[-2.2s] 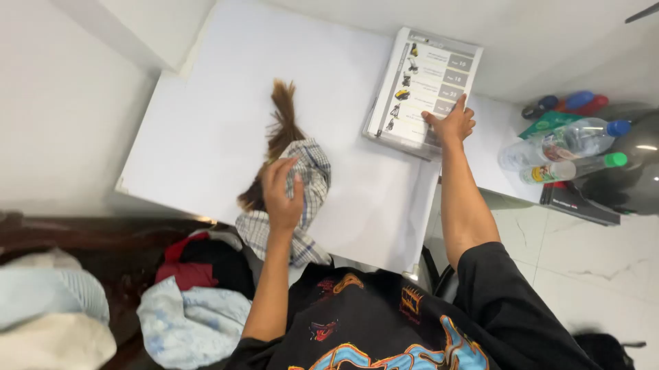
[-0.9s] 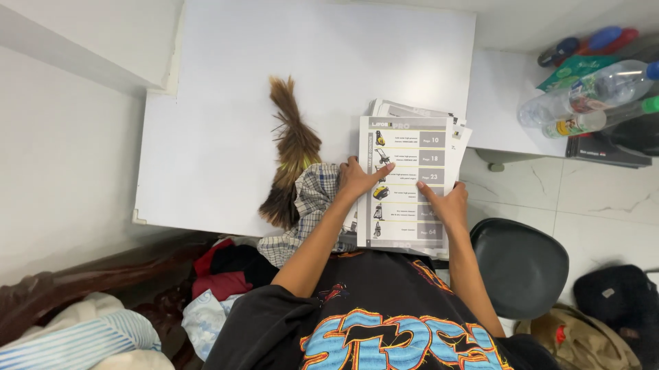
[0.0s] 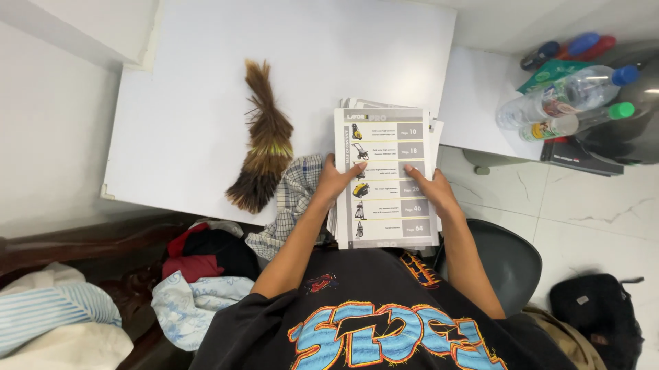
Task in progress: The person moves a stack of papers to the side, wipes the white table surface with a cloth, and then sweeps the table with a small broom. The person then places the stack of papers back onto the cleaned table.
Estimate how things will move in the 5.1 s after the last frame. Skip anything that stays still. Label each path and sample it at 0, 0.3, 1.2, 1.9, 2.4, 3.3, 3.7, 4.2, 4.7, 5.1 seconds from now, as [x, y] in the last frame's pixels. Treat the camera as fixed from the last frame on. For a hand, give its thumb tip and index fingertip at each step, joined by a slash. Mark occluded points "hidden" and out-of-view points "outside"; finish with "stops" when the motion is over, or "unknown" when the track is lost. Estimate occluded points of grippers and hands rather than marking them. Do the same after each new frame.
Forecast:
stack of printed papers: [385, 175] [393, 172] [423, 138] [383, 128] [387, 111] [399, 118] [398, 150] [378, 117] [375, 137] [144, 149]
checkered cloth: [293, 203] [293, 203] [293, 203] [293, 203] [293, 203] [293, 203] [315, 202] [354, 201] [360, 212] [360, 212]
loose printed sheet: hidden hidden [400, 187] [400, 187] [484, 176] hidden hidden hidden hidden hidden
left hand: [363, 163]/[346, 158] [372, 162]/[357, 149] [358, 145]/[354, 104] [347, 137]/[340, 115] [350, 128]/[338, 103] [359, 135]/[330, 87] [312, 220]/[310, 188] [351, 184]/[339, 162] [347, 150]/[336, 104] [175, 174]/[137, 162]
right hand: [407, 169]/[421, 171] [417, 167]/[421, 165] [426, 164]/[434, 153] [425, 177]/[458, 157] [518, 205]/[516, 205] [407, 153]/[455, 146] [420, 166]/[421, 138] [402, 145]/[404, 135] [415, 146]/[424, 129] [232, 103]/[216, 88]

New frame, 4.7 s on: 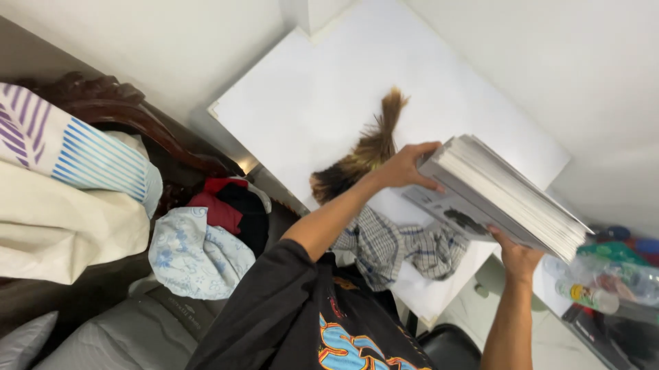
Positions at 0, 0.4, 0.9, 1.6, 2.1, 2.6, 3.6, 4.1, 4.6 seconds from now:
stack of printed papers: [494, 198] [381, 107] [287, 66] [256, 42] [209, 38] stops
checkered cloth: [396, 247] [396, 247] [396, 247] [396, 247] [396, 247] [396, 247] [413, 39] [379, 50] [342, 109]
small brown hand broom: [366, 152] [366, 152] [366, 152] [366, 152] [366, 152] [297, 130] [293, 222] [297, 230] [294, 211]
left hand: [441, 191]/[454, 151] [307, 119]/[288, 91] [238, 83]/[216, 66] [253, 76]/[228, 70] [253, 113]/[229, 98] [298, 146]/[306, 136] [283, 199]/[282, 199] [276, 193]/[271, 198] [276, 183]/[279, 193]
right hand: [491, 226]/[509, 217] [384, 97]/[382, 78] [283, 56]/[280, 31] [269, 29]/outside [376, 158]/[385, 116] [344, 190]/[359, 164] [395, 35]/[404, 12] [369, 36]/[368, 23] [310, 103]/[307, 83]

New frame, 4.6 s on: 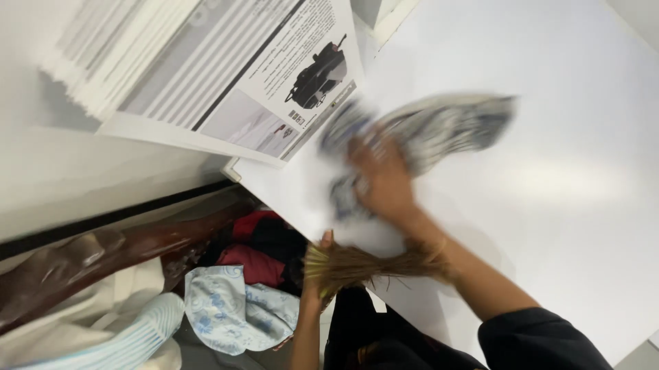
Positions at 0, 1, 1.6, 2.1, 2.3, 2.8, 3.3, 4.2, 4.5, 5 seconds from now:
checkered cloth: [412, 139] [455, 59] outside [558, 86] [424, 202] [516, 265] [497, 330] [520, 272] [569, 277] [593, 209]
small brown hand broom: [350, 267] [362, 267] [356, 256] [350, 258] [336, 257] [339, 266] [356, 261] [384, 210] [379, 186] [368, 205]
left hand: [327, 241]/[331, 246] [347, 233]/[320, 224] [354, 232]/[324, 221] [327, 226]/[307, 214] [319, 234]/[311, 218] [324, 288]/[361, 258] [367, 369]/[373, 313] [392, 280]/[405, 253] [401, 246]/[408, 221] [408, 243]/[405, 224]
right hand: [376, 158]/[370, 131] [438, 80]/[441, 64] outside [513, 89]/[521, 68] [431, 227]/[441, 207] [484, 296]/[495, 271] [473, 366]/[473, 354] [472, 280]/[493, 262] [552, 296]/[600, 293] [599, 235]/[650, 223]

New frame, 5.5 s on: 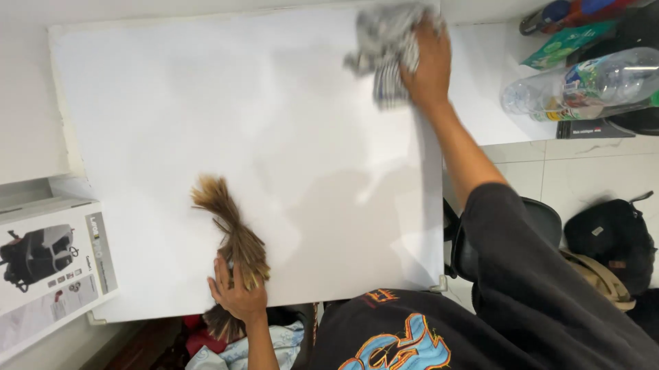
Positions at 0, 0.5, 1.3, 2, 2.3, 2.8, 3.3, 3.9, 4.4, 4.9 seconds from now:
checkered cloth: [389, 51] [354, 131] [262, 303] [142, 197] [136, 172] [126, 111] [143, 265] [240, 307] [246, 314] outside
small brown hand broom: [237, 252] [233, 262] [300, 362] [221, 360] [207, 347] [203, 331] outside [277, 365] outside outside
left hand: [251, 267]/[239, 259] [249, 276]/[234, 266] outside outside/[216, 363] [199, 347]/[190, 335] [203, 339]/[200, 332] outside outside outside outside
right hand: [397, 59]/[408, 24] [365, 142]/[370, 119] [282, 308]/[268, 301] [169, 203]/[142, 187] [167, 173]/[134, 156] [126, 115]/[101, 86] [155, 260]/[131, 247] [264, 313]/[245, 306] [258, 319]/[237, 318] [205, 367]/outside

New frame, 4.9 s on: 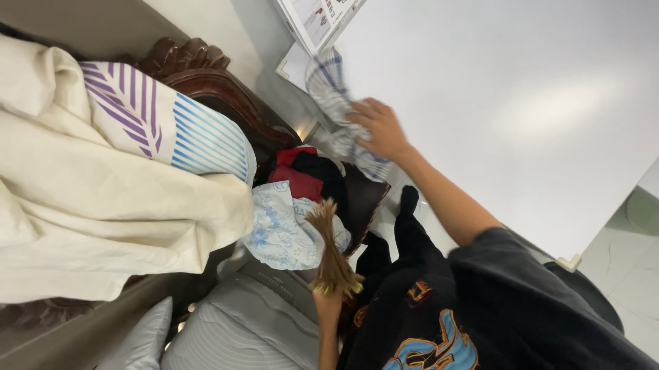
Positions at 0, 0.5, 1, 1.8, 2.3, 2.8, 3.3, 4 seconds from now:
checkered cloth: [343, 115] [512, 184] [606, 225] outside [599, 146] [564, 164] [552, 220] [639, 197]
small brown hand broom: [334, 257] [385, 194] [479, 150] [489, 149] [490, 144] [491, 141] [466, 155] [420, 220]
left hand: [340, 281]/[338, 279] [379, 211]/[378, 200] [467, 174]/[471, 151] [483, 164]/[494, 142] [480, 161]/[493, 138] [483, 161]/[498, 137] [455, 173]/[463, 148] [416, 231]/[421, 202]
right hand: [359, 140]/[348, 117] [500, 217]/[515, 197] [608, 236]/[643, 226] [656, 141]/outside [598, 171]/[614, 144] [544, 199]/[566, 172] [537, 240]/[555, 217] [599, 209]/[626, 194]

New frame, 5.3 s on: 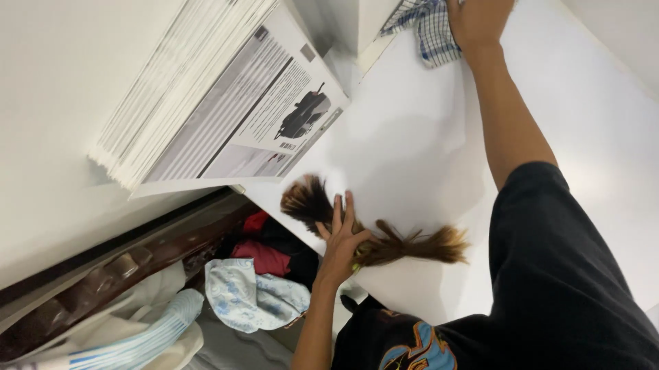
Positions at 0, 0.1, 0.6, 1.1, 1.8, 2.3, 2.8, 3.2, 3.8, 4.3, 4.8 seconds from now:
checkered cloth: [433, 84] [426, 67] [337, 182] [258, 225] [425, 283] [512, 305] [555, 208] [535, 206] [627, 181] [517, 278] [568, 294]
small brown hand broom: [371, 236] [368, 237] [337, 324] [319, 369] [301, 309] [370, 272] [400, 219] [395, 220] [396, 216] [396, 221] [372, 260]
left hand: [355, 249]/[370, 245] [348, 254]/[369, 246] [324, 318]/[324, 295] outside/[301, 357] [291, 338]/[287, 336] [358, 291]/[359, 280] [402, 237]/[391, 207] [400, 230]/[389, 204] [398, 232]/[388, 207] [393, 238]/[385, 209] [365, 274]/[371, 252]

